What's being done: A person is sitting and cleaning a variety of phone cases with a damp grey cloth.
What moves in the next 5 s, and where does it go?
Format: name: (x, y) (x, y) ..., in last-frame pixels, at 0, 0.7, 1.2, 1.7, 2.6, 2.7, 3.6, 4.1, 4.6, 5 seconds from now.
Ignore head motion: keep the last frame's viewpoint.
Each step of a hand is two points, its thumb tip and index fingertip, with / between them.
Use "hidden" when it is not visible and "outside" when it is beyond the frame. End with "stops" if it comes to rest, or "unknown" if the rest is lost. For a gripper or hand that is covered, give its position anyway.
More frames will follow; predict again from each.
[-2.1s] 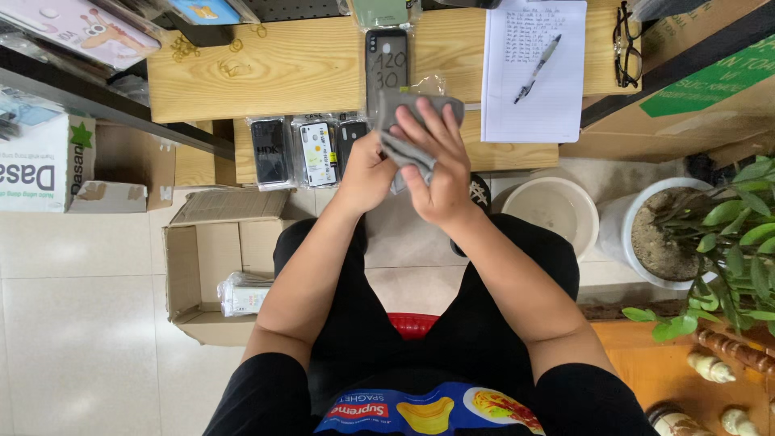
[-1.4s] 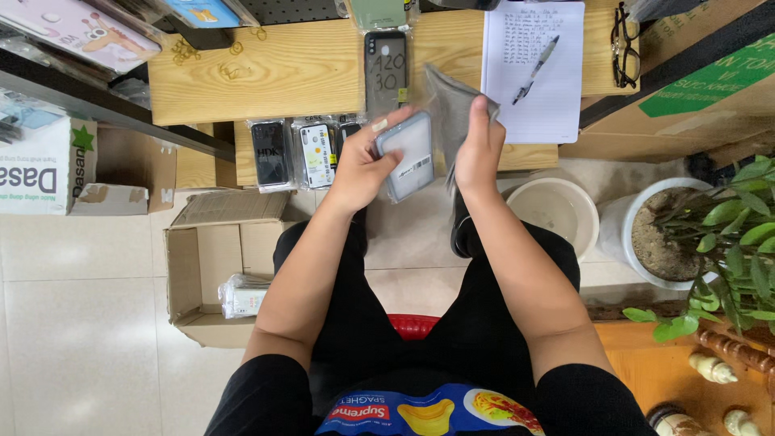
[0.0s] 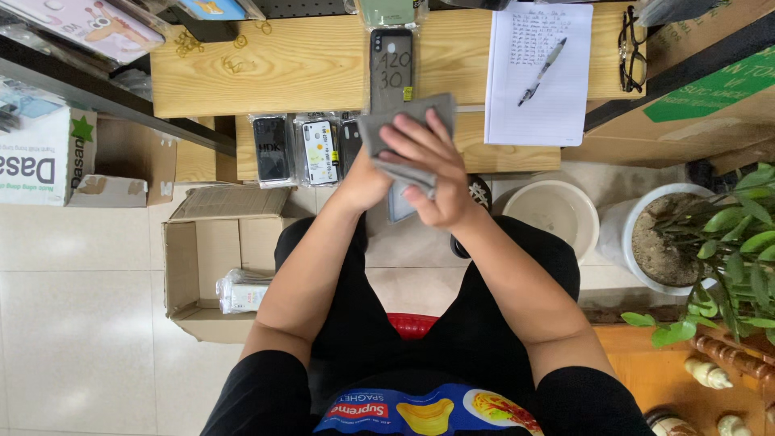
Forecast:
light blue phone case in clear plastic bag: (404, 182) (410, 185) (402, 174) (410, 186) (405, 197) (400, 201) (397, 190) (396, 190) (413, 190) (409, 186)
grey cloth: (407, 136) (426, 133) (466, 119) (431, 119) (410, 127) (412, 138) (438, 132) (404, 135) (443, 118) (454, 124)
left hand: (406, 167)/(417, 129) (410, 186)/(420, 168) (403, 172)/(405, 99) (419, 174)/(432, 112) (414, 157)/(418, 136) (415, 159)/(418, 139) (401, 161)/(402, 117) (413, 145)/(418, 143) (423, 166)/(427, 124) (411, 162)/(411, 109)
right hand: (407, 195)/(379, 157) (427, 182)/(405, 154) (502, 119)/(473, 120) (429, 137)/(437, 96) (409, 166)/(397, 132) (394, 184)/(380, 146) (448, 140)/(429, 120) (396, 172)/(386, 135) (444, 125)/(444, 95) (471, 101)/(464, 108)

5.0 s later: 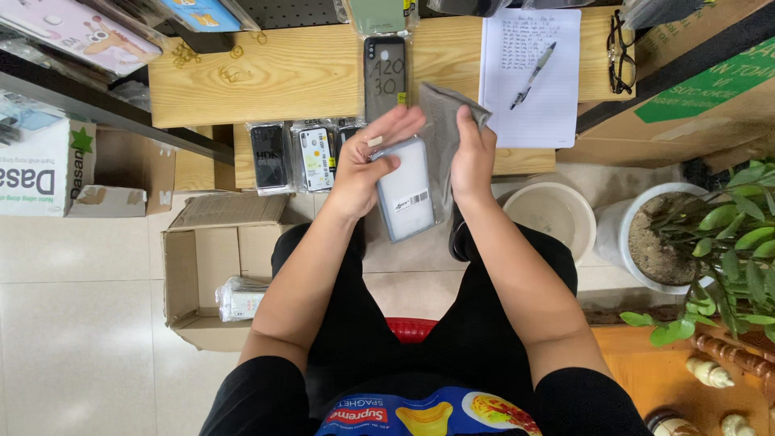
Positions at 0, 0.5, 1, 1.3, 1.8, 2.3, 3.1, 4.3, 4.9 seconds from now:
light blue phone case in clear plastic bag: (404, 189) (406, 197) (408, 204) (403, 211) (400, 211) (404, 214) (382, 182) (396, 194) (397, 194)
grey cloth: (448, 128) (420, 124) (436, 123) (404, 135) (407, 135) (404, 142) (457, 131) (437, 129) (407, 128)
left hand: (407, 166)/(405, 114) (405, 179)/(407, 112) (411, 170)/(411, 118) (411, 177)/(413, 127) (406, 178)/(409, 131) (403, 185)/(408, 148) (377, 149)/(372, 100) (403, 179)/(408, 123) (390, 173)/(398, 112)
right hand: (464, 105)/(458, 112) (419, 145)/(420, 110) (431, 181)/(413, 128) (406, 181)/(385, 148) (411, 180)/(391, 153) (403, 188)/(378, 162) (494, 120)/(473, 147) (438, 119)/(421, 126) (405, 155)/(406, 116)

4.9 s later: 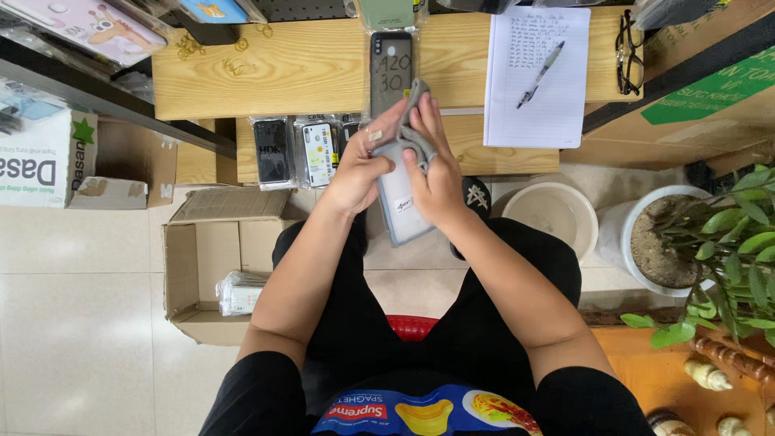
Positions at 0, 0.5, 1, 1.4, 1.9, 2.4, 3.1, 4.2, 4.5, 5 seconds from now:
light blue phone case in clear plastic bag: (402, 193) (402, 189) (400, 192) (386, 178) (370, 143) (388, 105) (342, 84) (418, 132) (427, 135) (363, 102)
grey cloth: (414, 126) (456, 119) (413, 129) (435, 131) (424, 181) (435, 163) (476, 122) (457, 108) (496, 92) (417, 154)
left hand: (395, 171)/(405, 109) (400, 166)/(412, 108) (409, 163)/(409, 136) (390, 138)/(390, 101) (351, 98)/(354, 110) (379, 128)/(385, 118) (344, 124)/(352, 98) (421, 174)/(424, 152) (425, 174)/(433, 148) (376, 140)/(373, 112)
right hand: (411, 153)/(414, 114) (472, 113)/(453, 111) (411, 162)/(397, 137) (445, 133)/(432, 117) (400, 151)/(404, 162) (431, 123)/(430, 132) (522, 84)/(488, 80) (449, 139)/(456, 90) (513, 104)/(520, 90) (410, 167)/(410, 125)

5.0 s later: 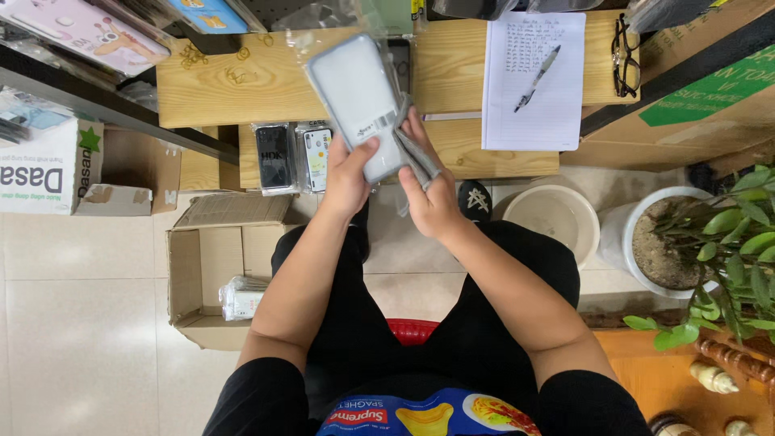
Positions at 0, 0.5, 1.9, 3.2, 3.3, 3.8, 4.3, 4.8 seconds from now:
light blue phone case in clear plastic bag: (361, 107) (434, 153) (455, 171) (453, 174) (430, 176) (399, 170) (400, 165) (383, 139)
grey cloth: (414, 157) (478, 109) (498, 95) (482, 101) (455, 112) (402, 138) (410, 131) (472, 108)
left hand: (374, 144)/(371, 116) (432, 187)/(438, 169) (441, 182)/(462, 155) (447, 205)/(453, 160) (441, 184)/(437, 135) (409, 164)/(416, 146) (405, 160)/(412, 152) (374, 130)/(369, 118)
right hand: (407, 170)/(407, 129) (470, 129)/(488, 82) (506, 112)/(501, 69) (484, 126)/(486, 77) (461, 143)/(448, 95) (393, 183)/(383, 138) (406, 164)/(398, 126) (489, 102)/(470, 103)

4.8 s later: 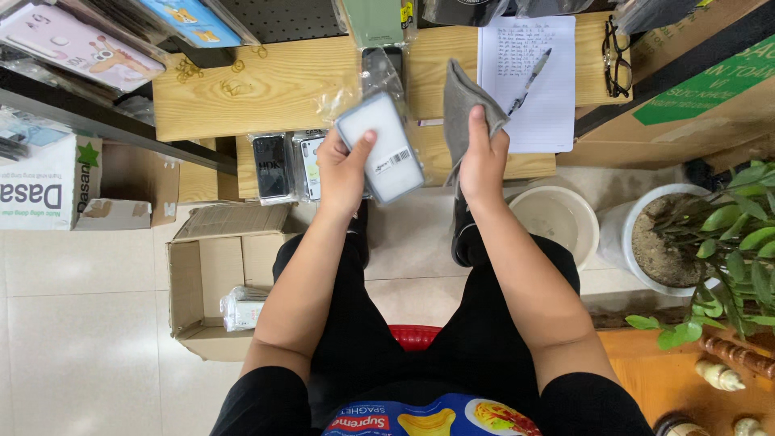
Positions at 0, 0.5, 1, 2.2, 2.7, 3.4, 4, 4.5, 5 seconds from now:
light blue phone case in clear plastic bag: (379, 147) (334, 129) (403, 172) (387, 161) (334, 135) (402, 181) (416, 206) (392, 183) (382, 172)
grey cloth: (466, 114) (371, 167) (426, 125) (440, 123) (375, 167) (436, 119) (435, 123) (469, 116) (392, 148)
left hand: (370, 139)/(365, 127) (314, 113)/(322, 114) (405, 143)/(405, 149) (377, 147)/(383, 143) (311, 108)/(321, 113) (399, 175)/(402, 121) (410, 209)/(425, 141) (389, 174)/(391, 107) (345, 133)/(386, 116)
right hand: (482, 108)/(464, 109) (362, 202)/(366, 162) (432, 144)/(435, 102) (451, 123)/(438, 127) (369, 199)/(370, 162) (444, 132)/(423, 121) (436, 134)/(430, 97) (475, 114)/(457, 115) (368, 189)/(364, 147)

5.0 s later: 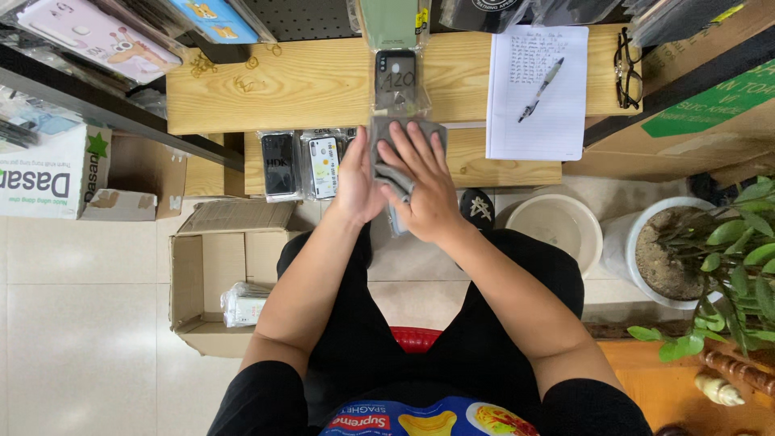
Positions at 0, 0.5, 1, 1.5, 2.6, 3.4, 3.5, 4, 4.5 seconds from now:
light blue phone case in clear plastic bag: (394, 173) (412, 165) (393, 133) (427, 192) (408, 144) (362, 108) (374, 121) (344, 113) (329, 108)
grey cloth: (406, 150) (467, 122) (390, 177) (445, 131) (452, 130) (436, 160) (446, 152) (413, 179) (417, 174)
left hand: (359, 133)/(400, 119) (403, 153)/(410, 121) (356, 135)/(393, 127) (434, 164)/(456, 148) (405, 145)/(401, 134) (363, 123)/(347, 116) (388, 143)/(375, 130) (361, 138)/(354, 133) (345, 131)/(337, 126)
right hand: (380, 190)/(378, 148) (471, 131)/(468, 112) (360, 220)/(359, 174) (441, 156)/(449, 106) (452, 144)/(435, 106) (456, 155)/(447, 147) (472, 150)/(461, 138) (427, 173)/(419, 139) (432, 150)/(431, 154)

